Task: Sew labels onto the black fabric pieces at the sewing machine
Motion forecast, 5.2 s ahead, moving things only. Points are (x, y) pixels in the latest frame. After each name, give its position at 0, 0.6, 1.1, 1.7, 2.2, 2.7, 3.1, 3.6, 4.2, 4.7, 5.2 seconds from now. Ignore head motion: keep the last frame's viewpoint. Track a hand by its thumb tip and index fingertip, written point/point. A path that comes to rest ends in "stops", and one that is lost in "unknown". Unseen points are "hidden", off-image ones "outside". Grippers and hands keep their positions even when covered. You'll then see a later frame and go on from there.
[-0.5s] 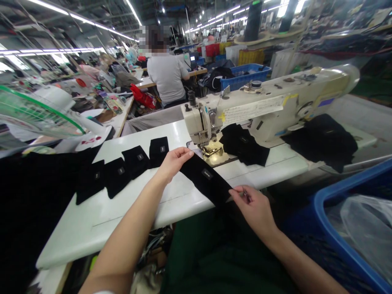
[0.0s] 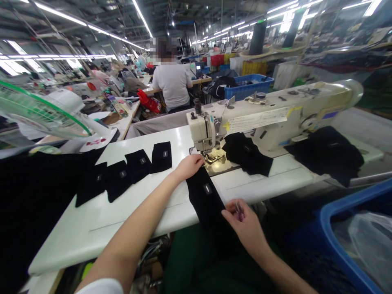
black fabric piece with label: (205, 196) (205, 193) (203, 187) (203, 185) (203, 185) (201, 176) (200, 169) (196, 157) (190, 146) (189, 145) (190, 149)
small metal thread snips: (239, 212) (231, 214) hidden hidden hidden (226, 215) (220, 200) hidden hidden (261, 161) (263, 158)
left hand: (203, 159)/(203, 164) (209, 179)/(210, 168) (208, 172)/(209, 164) (208, 172)/(209, 163) (207, 171)/(208, 162) (209, 211)/(218, 201) (210, 201)/(215, 193) (206, 182)/(210, 176) (202, 166)/(205, 162) (200, 163)/(205, 159) (189, 150)/(182, 146)
right hand: (225, 209)/(227, 210) (222, 213)/(217, 206) (223, 204)/(216, 202) (225, 203)/(217, 202) (226, 204)/(217, 201) (231, 210)/(218, 203) (224, 200)/(214, 193) (215, 179)/(210, 176) (218, 173)/(214, 169) (253, 157)/(253, 156) unknown

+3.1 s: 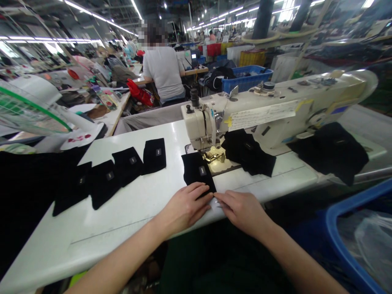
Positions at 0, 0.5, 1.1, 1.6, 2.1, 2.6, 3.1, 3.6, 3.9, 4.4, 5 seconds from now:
black fabric piece with label: (197, 171) (193, 158) (186, 145) (185, 144) (186, 147) (186, 149) (153, 156) (161, 171) (164, 176) (133, 182) (94, 198)
small metal thread snips: (220, 204) hidden hidden (265, 161) (266, 157) (268, 153) (267, 149) hidden hidden hidden hidden
left hand: (210, 207)/(214, 196) (204, 185)/(208, 178) (200, 166)/(203, 162) (198, 163)/(202, 159) (184, 148)/(177, 144) (175, 145)/(178, 136) (155, 160)/(154, 154) (157, 182)/(150, 183) (155, 189)/(151, 184) (131, 197)/(121, 193) (89, 212)/(90, 215)
right hand: (224, 203)/(214, 196) (214, 181)/(208, 177) (217, 174)/(212, 170) (256, 156)/(255, 155) unknown

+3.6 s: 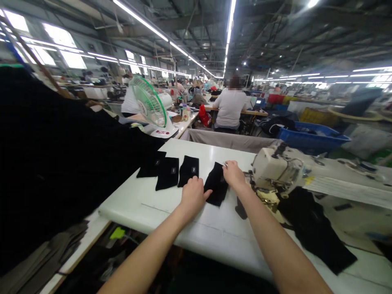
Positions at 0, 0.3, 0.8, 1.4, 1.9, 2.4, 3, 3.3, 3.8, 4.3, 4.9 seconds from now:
black fabric piece with label: (216, 184) (218, 188) (193, 180) (169, 177) (157, 169) (157, 158) (165, 150) stops
black fabric piece with label: (315, 227) (315, 227) (315, 227) (315, 227) (315, 227) (315, 227) (315, 227) (311, 211) (293, 250) (261, 238) (249, 230)
small metal thread snips: hidden hidden hidden hidden hidden (172, 176) (318, 233) (348, 243) outside (318, 292) (281, 278)
left hand: (209, 191)/(203, 188) (206, 196)/(205, 190) (186, 191)/(181, 184) (162, 185)/(161, 188) (147, 177)/(142, 174) (165, 166)/(164, 159) (208, 178)/(209, 169) (289, 234)/(287, 235) (287, 229)/(299, 231) (262, 204)/(255, 205) (254, 200)/(254, 200)
right hand: (222, 168)/(222, 167) (217, 173)/(221, 175) (185, 164)/(187, 163) (164, 161)/(166, 159) (155, 149)/(158, 146) (168, 176)/(168, 177) (308, 225)/(307, 228) (333, 232)/(325, 228) (333, 278)/(322, 274) (296, 272)/(282, 267) (274, 267)/(263, 252)

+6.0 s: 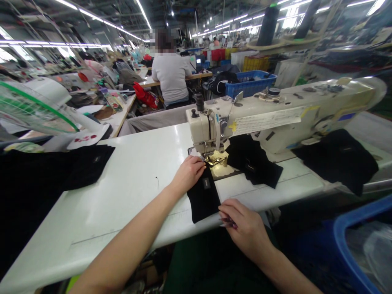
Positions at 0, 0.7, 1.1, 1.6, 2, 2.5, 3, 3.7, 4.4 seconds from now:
black fabric piece with label: (203, 194) (203, 193) (204, 191) (202, 180) (200, 172) (197, 161) (192, 153) (188, 148) (154, 162)
black fabric piece with label: (254, 161) (254, 161) (254, 161) (254, 161) (254, 161) (254, 161) (252, 160) (259, 159) (240, 198)
small metal thread snips: (228, 221) (226, 221) (227, 225) (226, 219) (221, 203) (225, 188) (284, 173) (301, 166) (266, 198)
left hand: (205, 166)/(206, 168) (205, 166)/(207, 167) (208, 185)/(212, 181) (217, 218)/(220, 209) (213, 205)/(218, 197) (209, 188)/(212, 182) (206, 173)/(208, 170) (203, 167)/(207, 163) (199, 183)/(200, 166)
right hand: (225, 213)/(218, 212) (228, 213)/(218, 211) (228, 216)/(218, 209) (227, 213)/(219, 208) (222, 200)/(217, 197) (224, 184)/(219, 180) (276, 169)/(278, 165) (282, 159)/(287, 159) (244, 197)/(242, 193)

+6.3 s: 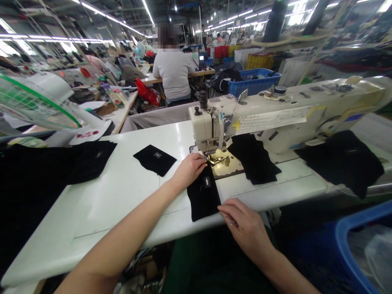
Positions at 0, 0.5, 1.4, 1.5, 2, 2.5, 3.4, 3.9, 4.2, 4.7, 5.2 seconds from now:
black fabric piece with label: (203, 193) (203, 191) (203, 180) (203, 179) (199, 164) (194, 152) (187, 145) (155, 148) (156, 152) stops
black fabric piece with label: (254, 158) (254, 158) (254, 158) (254, 158) (254, 158) (254, 158) (254, 158) (251, 154) (264, 156) (217, 195) (204, 198)
small metal thread snips: (232, 220) (229, 218) (228, 218) (228, 218) (217, 192) (218, 182) (272, 166) (259, 169) (310, 188) (272, 191) (235, 220)
left hand: (207, 164)/(208, 165) (207, 164)/(208, 165) (214, 220)/(221, 212) (213, 217)/(220, 208) (211, 193)/(216, 187) (208, 174)/(210, 171) (204, 165)/(206, 159) (175, 166)/(175, 161) (223, 195)/(237, 175) (201, 172)/(203, 174) (205, 165)/(204, 165)
right hand: (226, 212)/(216, 210) (226, 211)/(217, 211) (231, 217)/(218, 209) (229, 214)/(217, 206) (221, 192)/(214, 187) (219, 181)/(212, 174) (263, 164)/(267, 163) (257, 167)/(254, 168) (287, 172)/(281, 166) (250, 190)/(253, 194) (222, 219)/(218, 213)

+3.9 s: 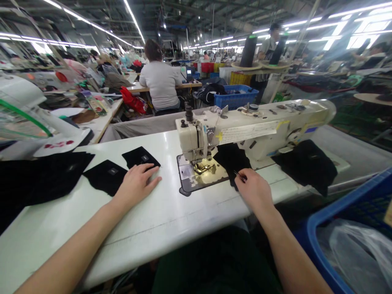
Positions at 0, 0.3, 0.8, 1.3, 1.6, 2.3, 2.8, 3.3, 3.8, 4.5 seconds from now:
black fabric piece with label: (234, 163) (239, 166) (203, 205) (191, 209) (190, 205) (191, 203) (190, 202) (190, 191) (188, 178) (182, 163)
small metal thread snips: (243, 177) (280, 192) (253, 197) (222, 229) (217, 232) (216, 231) (214, 231) (218, 233) (210, 207) (236, 190)
left hand: (162, 178)/(161, 173) (209, 204)/(221, 184) (187, 183)/(190, 185) (192, 176)/(192, 175) (194, 176)/(196, 175) (193, 174)/(196, 172) (192, 176)/(196, 173) (203, 233)/(209, 226) (200, 211)/(206, 203) (194, 184)/(198, 181)
right hand: (240, 175)/(238, 176) (262, 179)/(257, 174) (234, 198)/(238, 201) (210, 230)/(205, 224) (216, 225)/(204, 221) (220, 225)/(207, 222) (220, 228)/(206, 223) (219, 228)/(206, 219) (211, 206)/(201, 201) (235, 191)/(227, 182)

